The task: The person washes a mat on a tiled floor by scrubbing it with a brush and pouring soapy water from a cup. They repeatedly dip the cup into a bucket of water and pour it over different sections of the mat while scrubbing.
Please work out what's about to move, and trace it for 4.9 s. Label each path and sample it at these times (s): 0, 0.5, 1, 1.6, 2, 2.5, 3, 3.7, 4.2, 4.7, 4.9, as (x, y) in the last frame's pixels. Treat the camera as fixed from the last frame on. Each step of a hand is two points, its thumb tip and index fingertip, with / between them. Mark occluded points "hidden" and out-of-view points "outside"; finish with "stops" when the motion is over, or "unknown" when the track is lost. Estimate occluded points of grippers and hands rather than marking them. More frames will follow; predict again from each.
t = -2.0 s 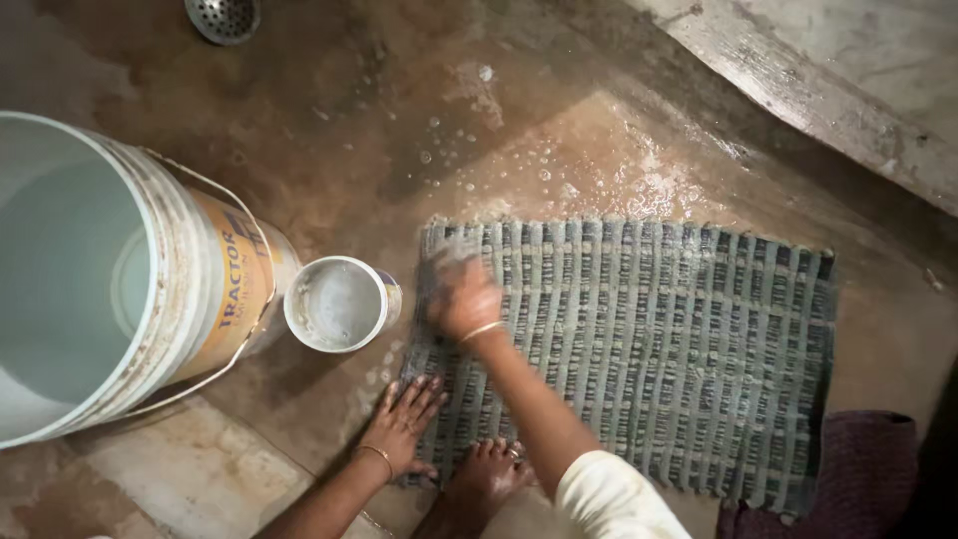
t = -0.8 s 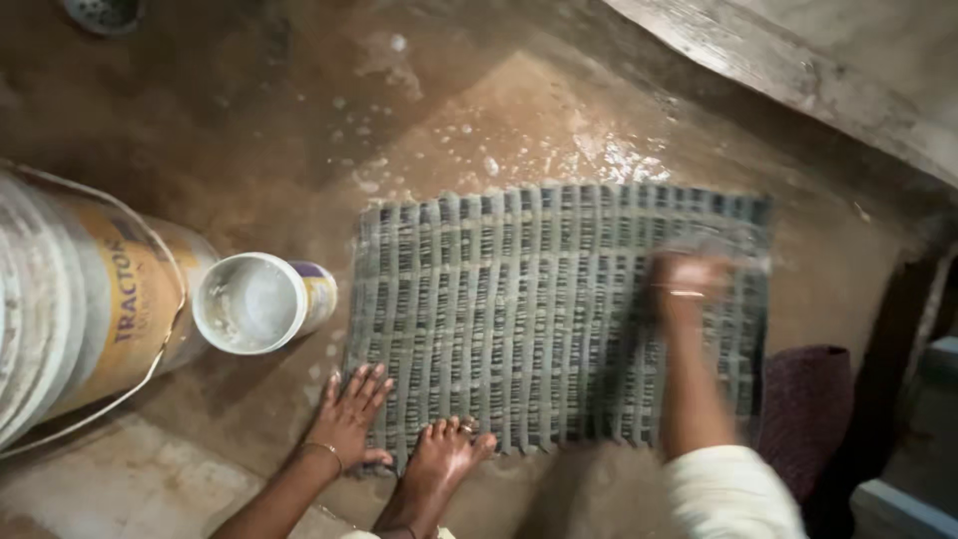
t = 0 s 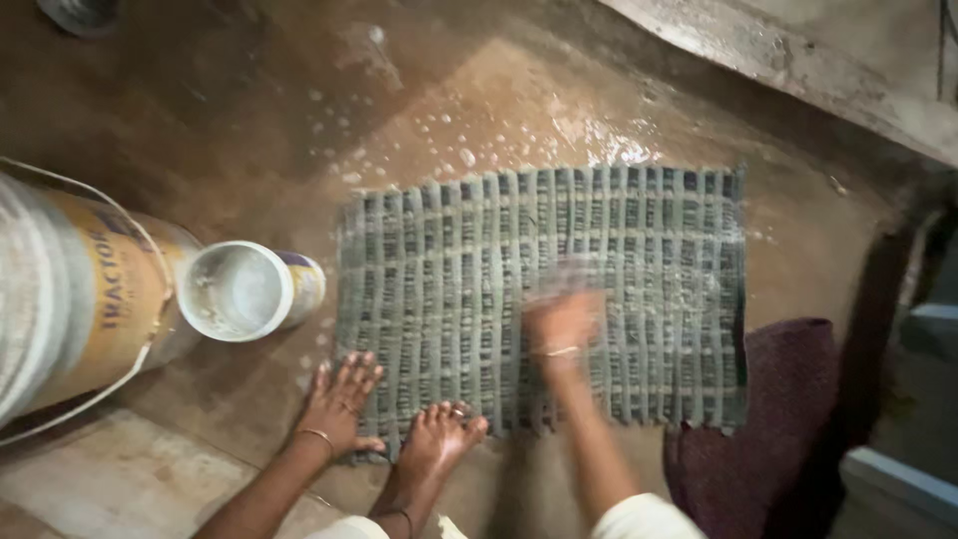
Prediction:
small scrub brush: (566, 284) (693, 339) (598, 385) (568, 328) (347, 426) (323, 436) (316, 438) (401, 443) (381, 422) (465, 375) (517, 390)
left hand: (380, 447)/(376, 366) (372, 449)/(372, 366) (347, 446)/(352, 360) (347, 443)/(350, 358) (320, 412)/(319, 412) (317, 447)/(284, 432) (292, 460)/(273, 446) (335, 393)/(302, 404) (343, 394)/(332, 387) (339, 399)/(358, 377) (334, 403)/(346, 398)
right hand: (533, 302)/(555, 276) (642, 338)/(686, 310) (573, 396)/(607, 361) (539, 359)/(556, 315) (364, 457)/(343, 433) (353, 431)/(318, 412) (340, 426)/(312, 409) (428, 478)/(385, 444) (394, 464)/(374, 412) (444, 405)/(458, 388) (497, 415)/(506, 389)

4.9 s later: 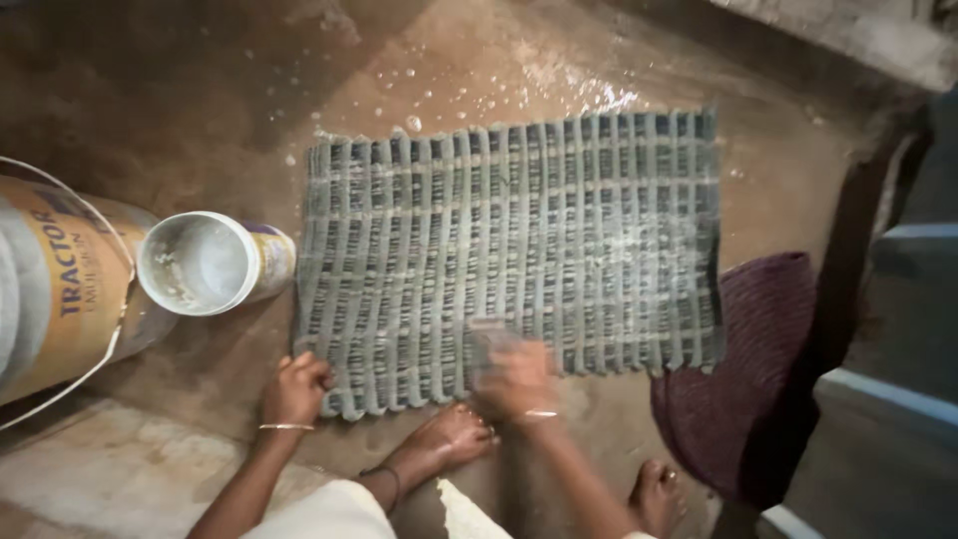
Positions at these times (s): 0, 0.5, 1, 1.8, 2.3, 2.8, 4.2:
small scrub brush: (494, 347) (443, 346) (454, 332) (643, 316) (478, 325) (420, 312) (346, 311)
left hand: (314, 380)/(326, 375) (277, 366)/(277, 369) (278, 345)/(271, 352) (359, 395)/(329, 326) (361, 406)/(330, 330) (366, 391)/(319, 305) (360, 396)/(317, 306)
right hand: (477, 372)/(484, 347) (443, 381)/(439, 338) (461, 356)/(474, 319) (619, 331)/(658, 299) (471, 355)/(479, 322) (403, 339)/(399, 308) (342, 333)/(336, 283)

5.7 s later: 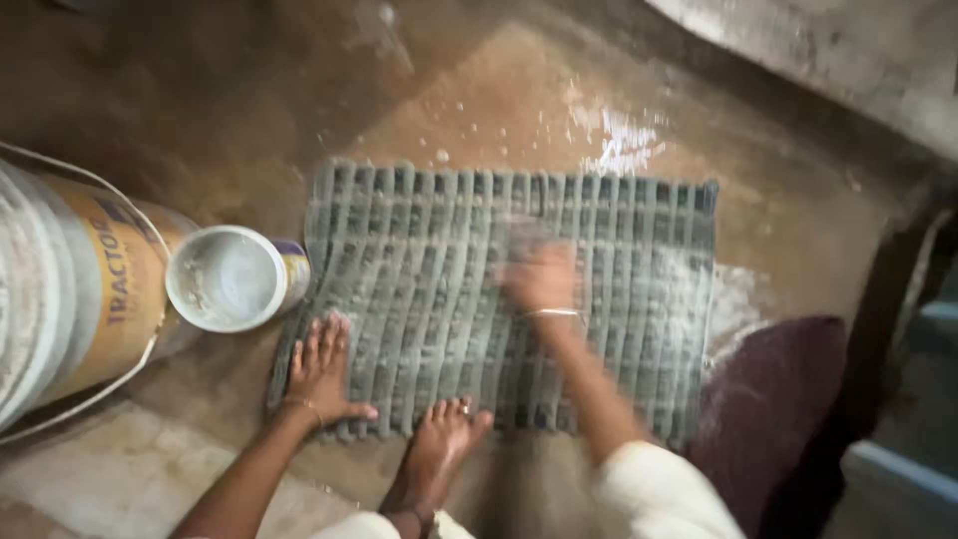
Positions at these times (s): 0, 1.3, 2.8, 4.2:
small scrub brush: (522, 243) (370, 250) (399, 243) (386, 363)
left hand: (375, 416)/(341, 323) (371, 358)/(339, 284) (368, 364)/(337, 291) (360, 368)/(330, 293)
right hand: (506, 277)/(518, 273) (377, 271)/(379, 225) (406, 266)/(410, 253) (397, 392)/(389, 350)

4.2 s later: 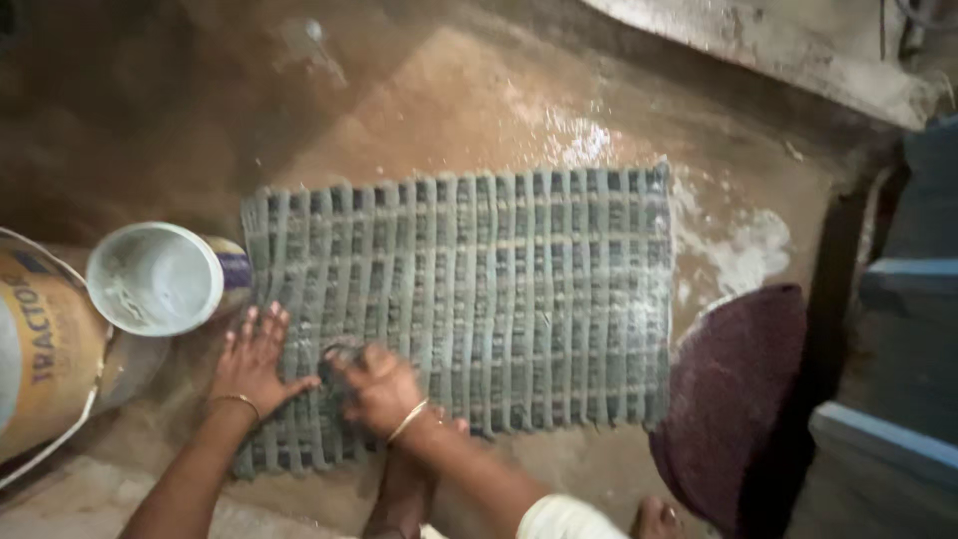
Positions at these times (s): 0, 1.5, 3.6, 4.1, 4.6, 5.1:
small scrub brush: (343, 373) (347, 315) (325, 322) (355, 221) (305, 191) (284, 210)
small white plastic cup with purple label: (166, 279) (163, 270) (148, 459) (151, 474) stops
left hand: (319, 382)/(281, 309) (219, 315)/(187, 287) (180, 471)/(182, 475) (268, 432)/(240, 445) (300, 450)/(298, 452) (290, 424)/(270, 398)
right hand: (356, 401)/(345, 359) (368, 350)/(350, 313) (326, 345)/(322, 316) (334, 226)/(350, 208) (312, 227)/(283, 174) (283, 249)/(280, 218)

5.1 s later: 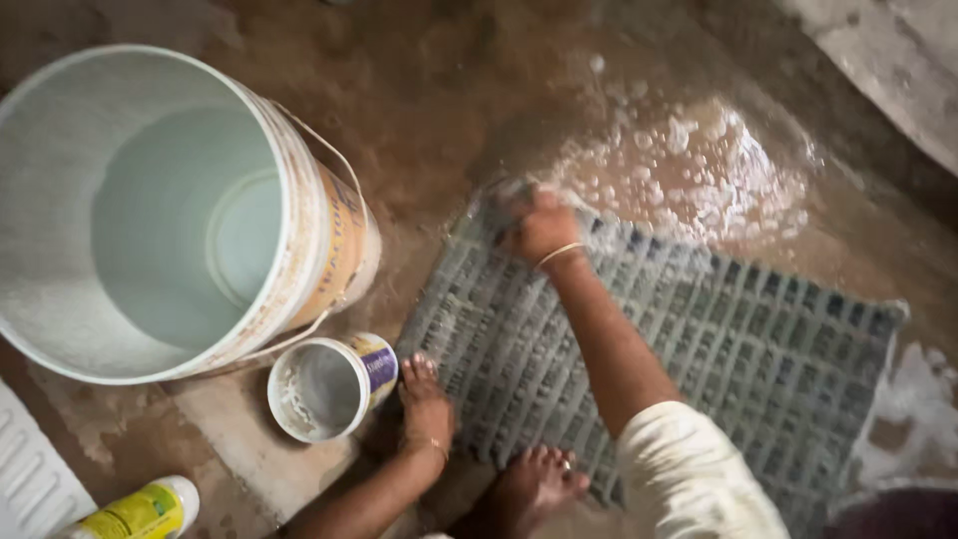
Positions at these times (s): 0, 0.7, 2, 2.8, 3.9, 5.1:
small scrub brush: (518, 205) (485, 233) (443, 315) (498, 184) (518, 212) (820, 341)
left hand: (434, 389)/(425, 358) (458, 413)/(449, 400) (455, 420)/(443, 398) (460, 424)/(450, 397) (456, 417)/(445, 390) (481, 371)/(451, 283)
right hand: (502, 240)/(510, 211) (480, 261)/(471, 224) (454, 344)/(446, 331) (500, 202)/(504, 177) (516, 232)/(522, 192) (749, 333)/(785, 328)

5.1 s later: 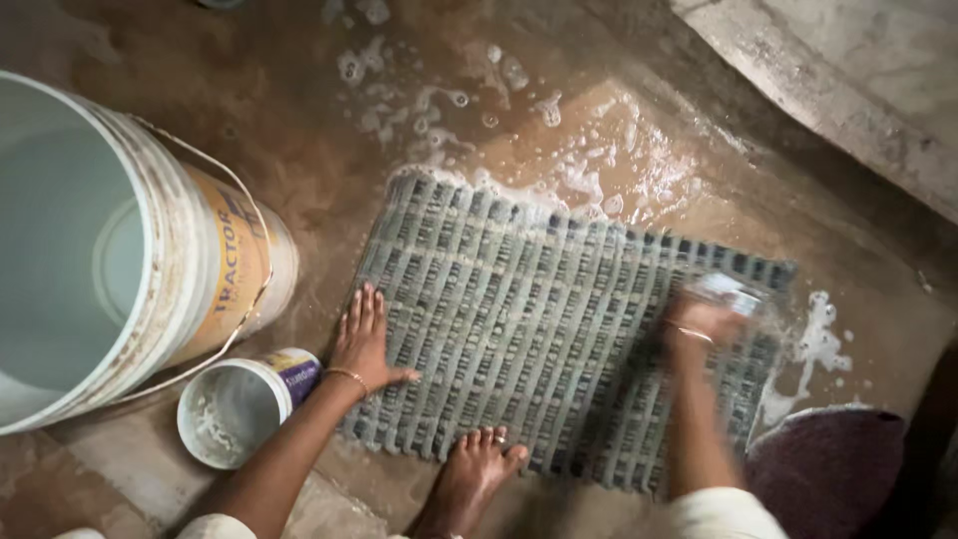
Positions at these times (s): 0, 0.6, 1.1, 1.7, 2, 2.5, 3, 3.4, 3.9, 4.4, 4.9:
small scrub brush: (723, 298) (786, 336) (491, 256) (431, 260) (603, 222) (438, 285) (755, 392) (402, 361) (599, 385) (744, 470) (491, 308)
left hand: (416, 375)/(375, 291) (405, 387)/(365, 301) (401, 384)/(361, 301) (405, 382)/(364, 297) (403, 381)/(365, 297) (408, 383)/(368, 299) (393, 404)/(370, 301) (382, 398)/(371, 299) (391, 408)/(367, 302) (388, 402)/(366, 297) (377, 404)/(361, 299)
right hand: (664, 300)/(693, 291) (735, 317)/(767, 329) (467, 277)/(475, 248) (426, 277)/(441, 244) (588, 238)/(609, 215) (422, 305)/(433, 271) (703, 363)/(735, 356) (404, 385)/(410, 346) (567, 379)/(591, 372) (679, 452)/(734, 427) (492, 339)/(510, 301)

